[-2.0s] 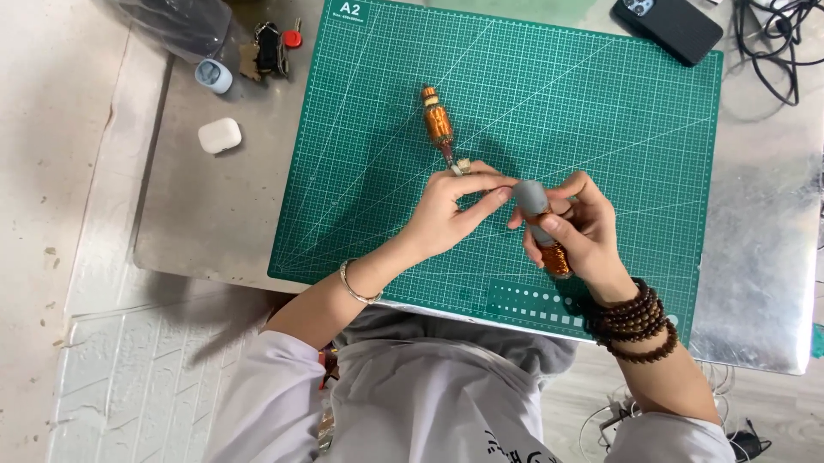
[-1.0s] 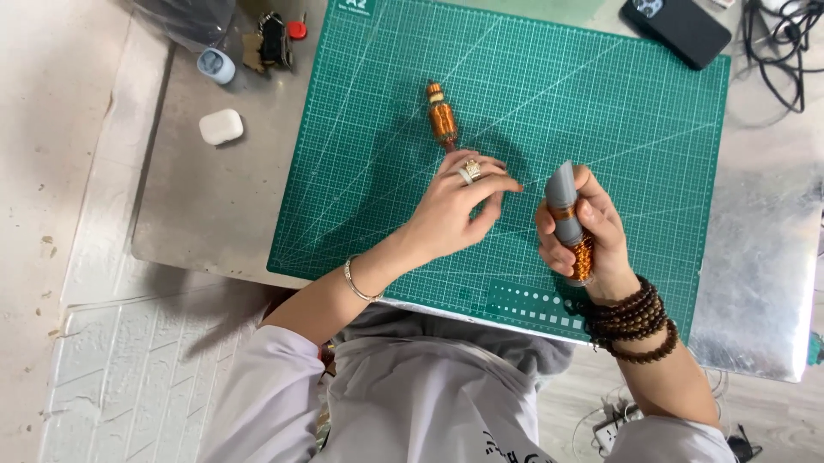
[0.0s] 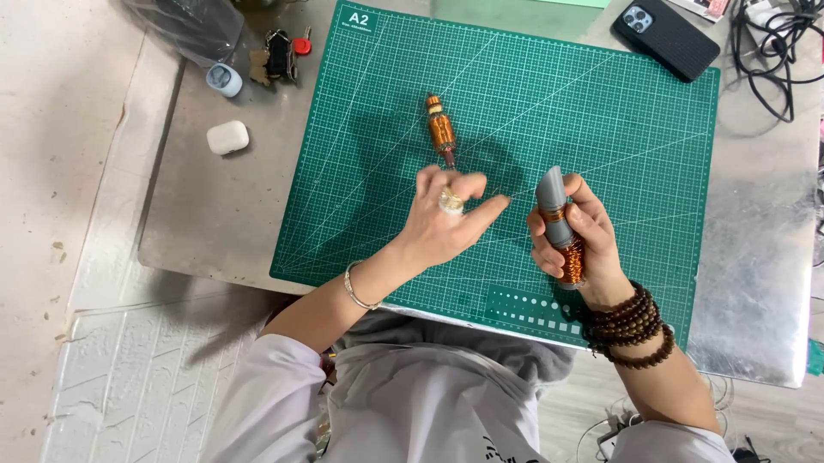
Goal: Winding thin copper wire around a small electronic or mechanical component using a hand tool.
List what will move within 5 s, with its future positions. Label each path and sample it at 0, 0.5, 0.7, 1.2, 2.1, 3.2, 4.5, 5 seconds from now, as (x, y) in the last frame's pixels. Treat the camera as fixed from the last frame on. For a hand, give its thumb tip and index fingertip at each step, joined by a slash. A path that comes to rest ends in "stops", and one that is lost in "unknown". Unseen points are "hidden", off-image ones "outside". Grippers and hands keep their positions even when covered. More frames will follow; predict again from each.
gray tube wound with copper wire: (560, 228) (554, 228) (550, 229) (551, 233) (554, 232) (568, 240) (556, 246) (546, 251)
left hand: (497, 199)/(499, 207) (506, 210)/(491, 222) (497, 194)/(489, 233) (497, 194)/(502, 223) (504, 209)/(511, 213) (502, 206)/(506, 197) (510, 229)/(523, 232) (509, 234)/(520, 227)
right hand: (572, 206)/(560, 195) (566, 209)/(555, 197) (564, 211)/(552, 198) (563, 213)/(551, 202) (566, 214)/(555, 201) (582, 221)/(567, 207) (569, 227)/(555, 212) (553, 234)/(540, 220)

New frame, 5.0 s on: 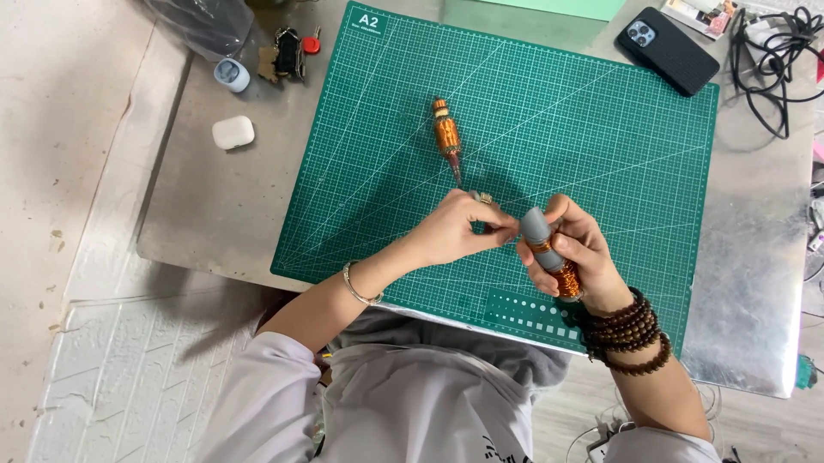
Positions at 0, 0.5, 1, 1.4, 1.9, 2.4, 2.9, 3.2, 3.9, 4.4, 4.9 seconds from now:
gray tube wound with copper wire: (550, 255) (551, 251) (544, 263) (526, 265) (540, 260) (547, 256) (556, 234) (566, 223) (574, 223) (584, 221) (542, 236)
left hand: (513, 237)/(524, 230) (507, 222)/(521, 218) (513, 221)/(525, 219) (514, 213)/(517, 202) (512, 216)/(521, 215) (504, 225)/(518, 216) (500, 196)/(485, 192) (499, 191)/(500, 190) (500, 192)/(507, 189) (500, 201)/(503, 202) (524, 210)/(531, 199)
right hand: (558, 237)/(545, 224) (561, 234)/(548, 221) (546, 247)/(531, 234) (522, 255)/(511, 241) (536, 250)/(522, 236) (545, 244)/(532, 230) (563, 217)/(553, 202) (574, 205)/(566, 195) (584, 206)/(583, 190) (601, 204)/(597, 188) (543, 220)/(545, 205)

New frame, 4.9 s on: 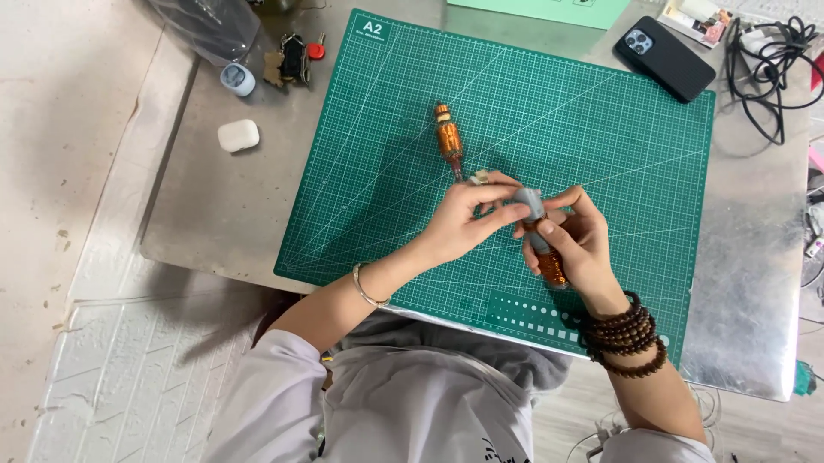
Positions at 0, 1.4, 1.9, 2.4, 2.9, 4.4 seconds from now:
gray tube wound with copper wire: (542, 238) (552, 231) (556, 231) (554, 226) (552, 210) (548, 259)
left hand: (524, 211)/(531, 202) (518, 209)/(525, 208) (513, 205)/(521, 205) (513, 205)/(520, 204) (504, 207)/(512, 211) (506, 217)/(510, 220)
right hand: (543, 222)/(544, 207) (559, 214)/(552, 196) (555, 226)/(540, 203) (558, 217)/(539, 198) (544, 213)/(551, 191) (543, 255)/(529, 229)

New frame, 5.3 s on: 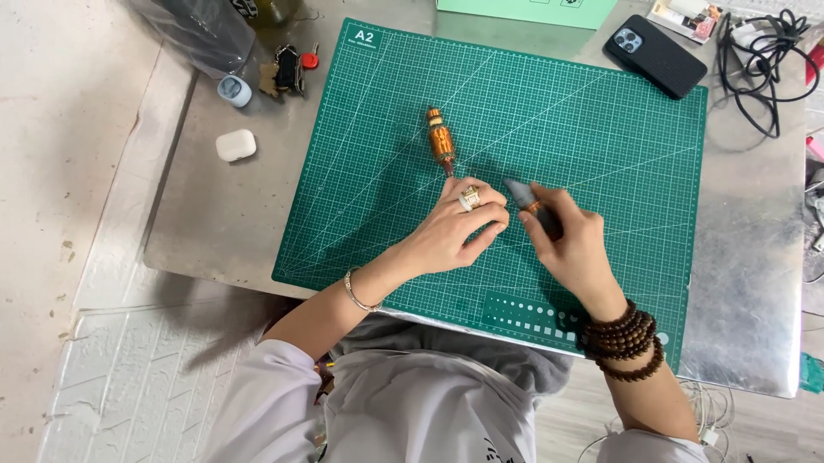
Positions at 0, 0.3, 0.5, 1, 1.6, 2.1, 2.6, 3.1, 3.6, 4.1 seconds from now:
gray tube wound with copper wire: (538, 212) (520, 253) (520, 268) (542, 229) (531, 225) (518, 264) (540, 234) (536, 217) (521, 256) (548, 242)
right hand: (522, 214)/(530, 194) (503, 264)/(495, 252) (508, 280)/(495, 268) (532, 237)/(538, 202) (523, 234)/(525, 221) (512, 278)/(508, 270) (538, 227)/(538, 202) (526, 223)/(538, 209) (514, 270)/(515, 259) (540, 246)/(542, 223)

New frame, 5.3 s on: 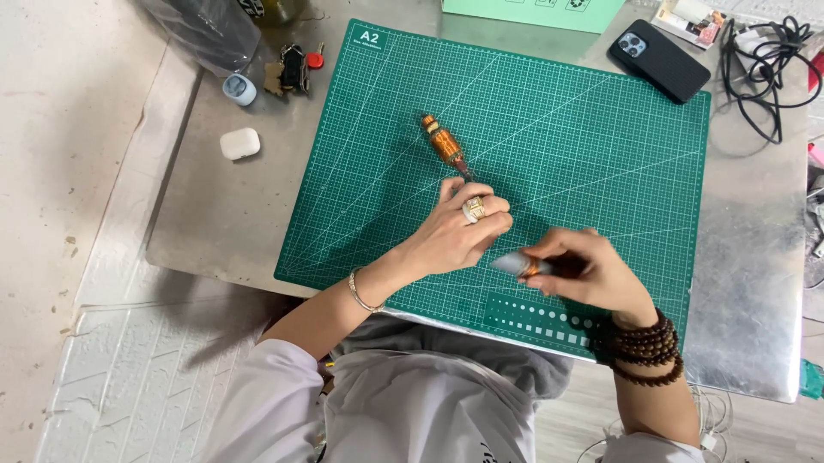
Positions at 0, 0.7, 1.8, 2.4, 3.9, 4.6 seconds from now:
gray tube wound with copper wire: (538, 266) (541, 223) (569, 218) (535, 224) (628, 225) (679, 225)
left hand: (500, 224)/(504, 229) (502, 226)/(512, 231) (501, 227)/(501, 229) (511, 223)/(515, 222) (486, 206)/(486, 208) (469, 186)/(465, 189)
right hand: (527, 280)/(524, 260) (528, 227)/(540, 215) (565, 207)/(573, 191) (522, 227)/(538, 212) (640, 219)/(646, 213) (704, 223)/(695, 216)

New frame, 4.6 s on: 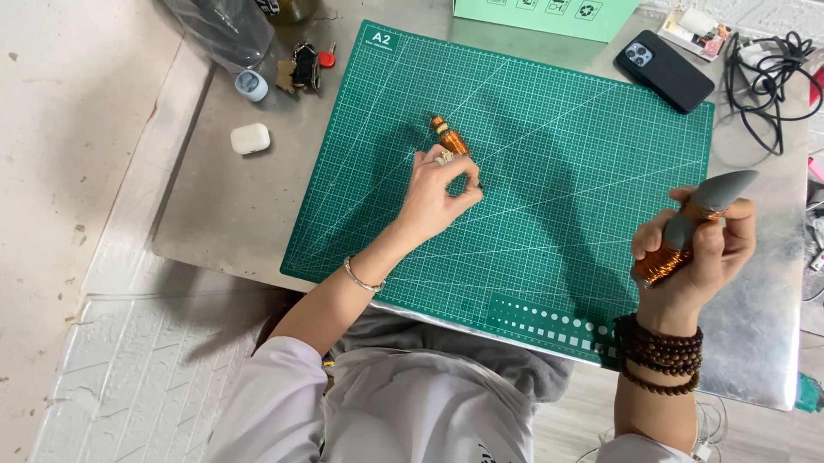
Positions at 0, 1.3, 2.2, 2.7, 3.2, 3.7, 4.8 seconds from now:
gray tube wound with copper wire: (686, 228) (522, 266) (548, 262) (555, 215) (529, 237) (536, 259) (529, 247)
left hand: (479, 186)/(475, 188) (514, 233)/(519, 238) (513, 227)/(515, 232) (514, 219)/(515, 221) (506, 231)/(496, 240) (505, 235)/(505, 247) (509, 206)/(520, 213)
right hand: (711, 226)/(702, 220) (510, 279)/(509, 263) (541, 267)/(539, 243) (544, 217)/(556, 188) (520, 246)/(510, 226) (523, 267)/(510, 234) (527, 244)/(517, 207)

